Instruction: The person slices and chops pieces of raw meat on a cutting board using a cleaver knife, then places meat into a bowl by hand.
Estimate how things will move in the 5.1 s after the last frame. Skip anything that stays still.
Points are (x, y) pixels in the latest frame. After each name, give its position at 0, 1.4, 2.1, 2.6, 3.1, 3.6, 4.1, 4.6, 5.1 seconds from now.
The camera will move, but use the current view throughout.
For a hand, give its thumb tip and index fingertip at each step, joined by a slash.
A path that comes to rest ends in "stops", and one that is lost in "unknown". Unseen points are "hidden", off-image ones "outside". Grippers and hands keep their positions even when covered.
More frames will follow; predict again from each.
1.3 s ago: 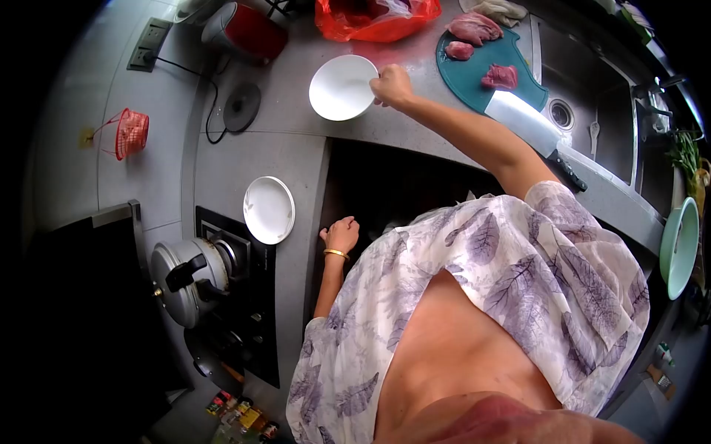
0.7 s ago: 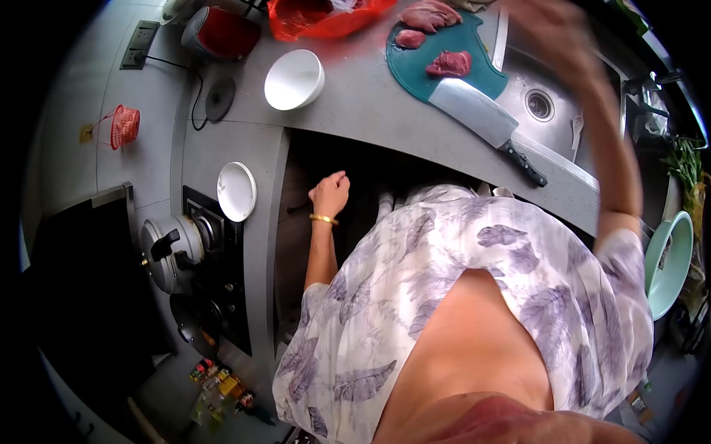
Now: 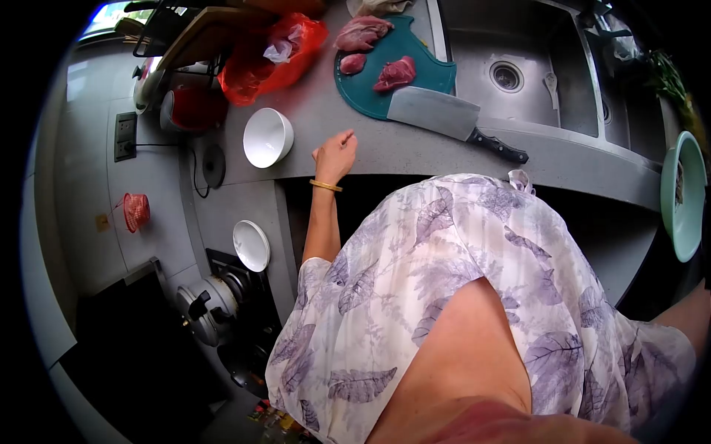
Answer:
black-handled cleaver: (444, 117) (444, 117) (515, 89) (521, 89) (532, 75) (428, 96) (421, 112) (390, 108) (411, 102)
dark red piece of raw meat: (396, 74) (410, 71) (403, 82) (397, 91) (405, 84) (418, 95) (405, 103) stops
left hand: (354, 136)/(352, 132) (411, 72)/(399, 55) (382, 52)/(376, 51) (378, 104)/(375, 91) (383, 84)/(383, 79) (418, 102)/(413, 95) (416, 116)/(411, 106) (419, 117)/(415, 111) (423, 112)/(415, 102)
right hand: (660, 92)/(662, 83) (504, 92)/(497, 68) (525, 108)/(527, 89) (527, 87)/(529, 79) (536, 92)/(541, 86) (481, 115)/(481, 108) (476, 126)/(474, 119) (432, 118)/(432, 113) (455, 112)/(454, 105)

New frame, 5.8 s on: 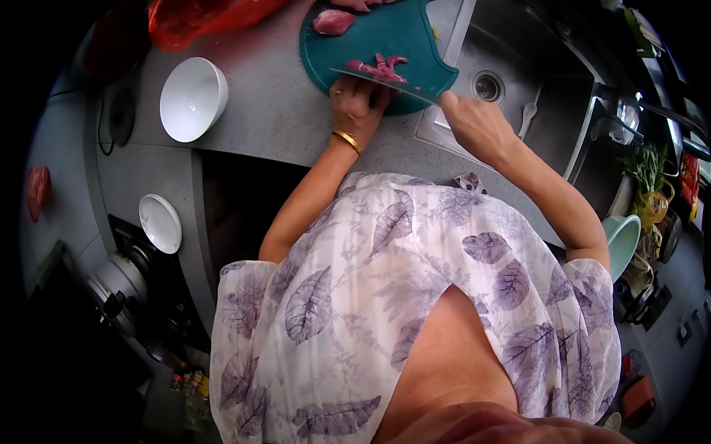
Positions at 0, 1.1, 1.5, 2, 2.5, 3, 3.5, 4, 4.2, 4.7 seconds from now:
black-handled cleaver: (398, 89) (363, 62) (378, 91) (348, 79) (350, 77) (366, 61) (393, 88) (364, 67) (403, 101) (358, 74)
dark red piece of raw meat: (378, 71) (382, 86) (376, 76) (373, 71) (378, 70) (379, 82) (387, 82) (382, 89) (384, 84) (394, 65)
left hand: (388, 88)/(380, 78) (388, 93)/(383, 88) (389, 96)/(380, 84) (393, 99)/(386, 91) (397, 103)/(389, 96) (391, 95)/(385, 84) (394, 101)/(389, 94) stops
right hand: (455, 113)/(457, 108) (411, 81)/(415, 70) (443, 110)/(441, 101) (395, 94)/(396, 84) (398, 97)/(401, 85) (424, 81)/(427, 72) (447, 114)/(446, 104) (425, 96)/(425, 82) (467, 129)/(466, 120) (404, 102)/(410, 89)

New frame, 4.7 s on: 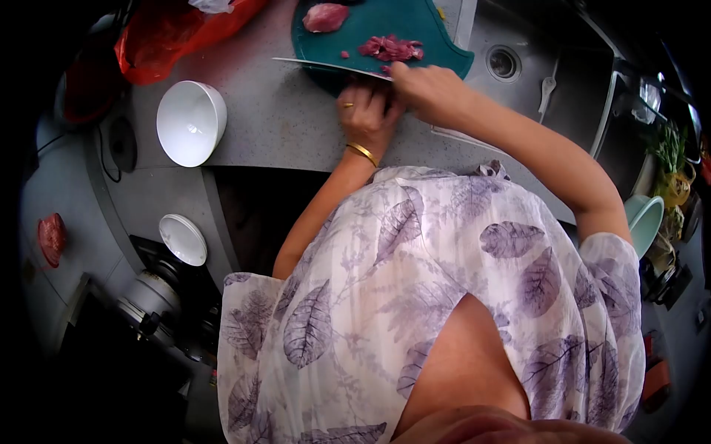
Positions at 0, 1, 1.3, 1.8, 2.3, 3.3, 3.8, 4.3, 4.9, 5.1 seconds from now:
black-handled cleaver: (347, 71) (389, 45) (403, 52) (390, 68) (374, 80) (389, 91) (330, 66) (386, 75) (321, 60) (370, 75)
dark red piece of raw meat: (387, 52) (378, 71) (367, 68) (366, 70) (377, 62) (374, 65) (383, 52) (374, 58) (385, 49) (381, 51)
left hand: (392, 95)/(387, 85) (372, 90)/(368, 85) (358, 99)/(355, 82) (368, 86)/(355, 74) (370, 81)/(364, 70) (366, 86)/(360, 77) (367, 87)/(366, 81) (358, 86)/(355, 77) (365, 88)/(363, 82) (358, 87)/(359, 81)
right hand: (402, 94)/(406, 79) (444, 64)/(449, 57) (454, 80)/(460, 72) (453, 111)/(455, 103) (437, 109)/(436, 99) (454, 117)/(456, 110) (385, 84)/(385, 75) (449, 102)/(453, 95) (371, 81)/(378, 72) (427, 93)/(431, 85)

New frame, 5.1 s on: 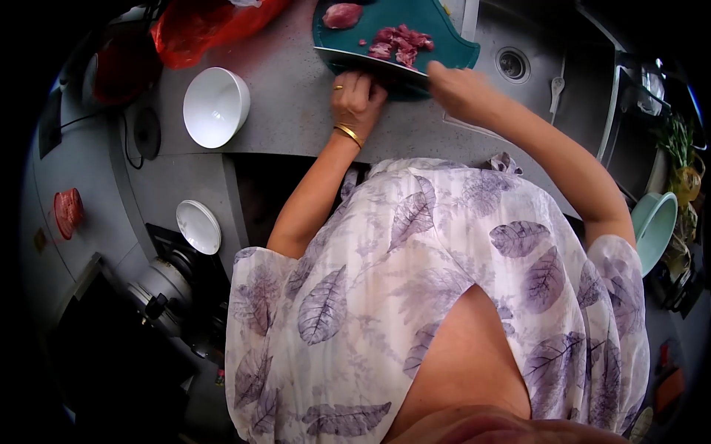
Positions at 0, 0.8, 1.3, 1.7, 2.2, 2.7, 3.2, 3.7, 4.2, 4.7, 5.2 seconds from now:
black-handled cleaver: (384, 69) (405, 59) (396, 84) (343, 66) (395, 73) (344, 67) (400, 78) (379, 71) (461, 51) (458, 53) (415, 69)
dark red piece of raw meat: (396, 47) (386, 61) (390, 57) (387, 49) (391, 51) (391, 46) (396, 51) (400, 51) (410, 43) (418, 48) (377, 67)
left hand: (373, 82)/(374, 75) (366, 87)/(364, 79) (377, 83)/(376, 69) (380, 82)/(377, 72) (373, 82)/(374, 74) (379, 82)/(380, 74) (376, 84)/(377, 78) (381, 86)/(384, 79) (402, 52)/(402, 32) (414, 61)/(413, 43) (352, 56)/(339, 49)
right hand: (440, 87)/(443, 79) (460, 87)/(467, 80) (466, 99)/(466, 93) (401, 79)/(398, 68) (463, 97)/(465, 89) (401, 83)/(401, 73) (459, 105)/(461, 96) (434, 91)/(436, 82) (508, 97)/(521, 97) (499, 99)/(511, 98) (478, 93)/(480, 85)

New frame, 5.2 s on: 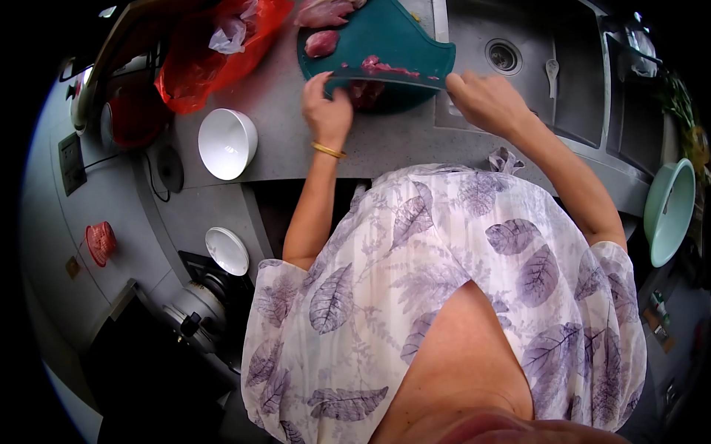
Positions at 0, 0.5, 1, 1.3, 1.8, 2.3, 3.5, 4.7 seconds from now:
black-handled cleaver: (398, 82) (406, 90) (449, 90) (430, 49) (415, 60) (405, 70) (367, 65) (418, 65)
dark red piece of raw meat: (367, 87) (366, 85) (366, 84) (374, 74) (372, 67) (374, 63) (375, 61) (382, 71)
left hand: (342, 80)/(330, 75) (409, 70)/(408, 58) (342, 59)/(343, 61) (386, 81)/(374, 68) (385, 69)/(370, 63) (378, 67)/(374, 61) (387, 69)/(381, 67) (386, 68)/(379, 64)
right hand: (460, 93)/(460, 84) (452, 76)/(454, 75) (510, 94)/(513, 86) (481, 94)/(494, 92) (467, 96)/(480, 93) (472, 94)/(472, 87) (431, 78)/(430, 71) (470, 82)/(477, 77)

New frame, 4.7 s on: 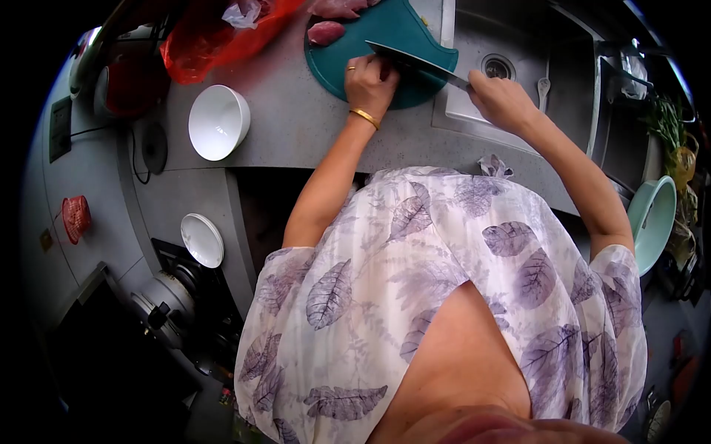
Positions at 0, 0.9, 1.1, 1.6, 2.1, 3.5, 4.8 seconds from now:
black-handled cleaver: (424, 67) (381, 53) (401, 65) (349, 59) (392, 67) (405, 49) (384, 54)
dark red piece of raw meat: (388, 69) (389, 65) (377, 74) (378, 66) (382, 75) (392, 66) (399, 56)
left hand: (392, 66)/(386, 61) (388, 74)/(384, 70) (382, 70)/(373, 69) (382, 79)/(375, 80) (374, 77)/(367, 76) (384, 70)/(380, 61) (402, 72)/(393, 69)
right hand: (473, 89)/(480, 86) (429, 75)/(437, 68) (452, 88)/(458, 82) (395, 80)/(399, 69) (442, 90)/(453, 84) (451, 77)/(460, 71) (427, 78)/(435, 72)

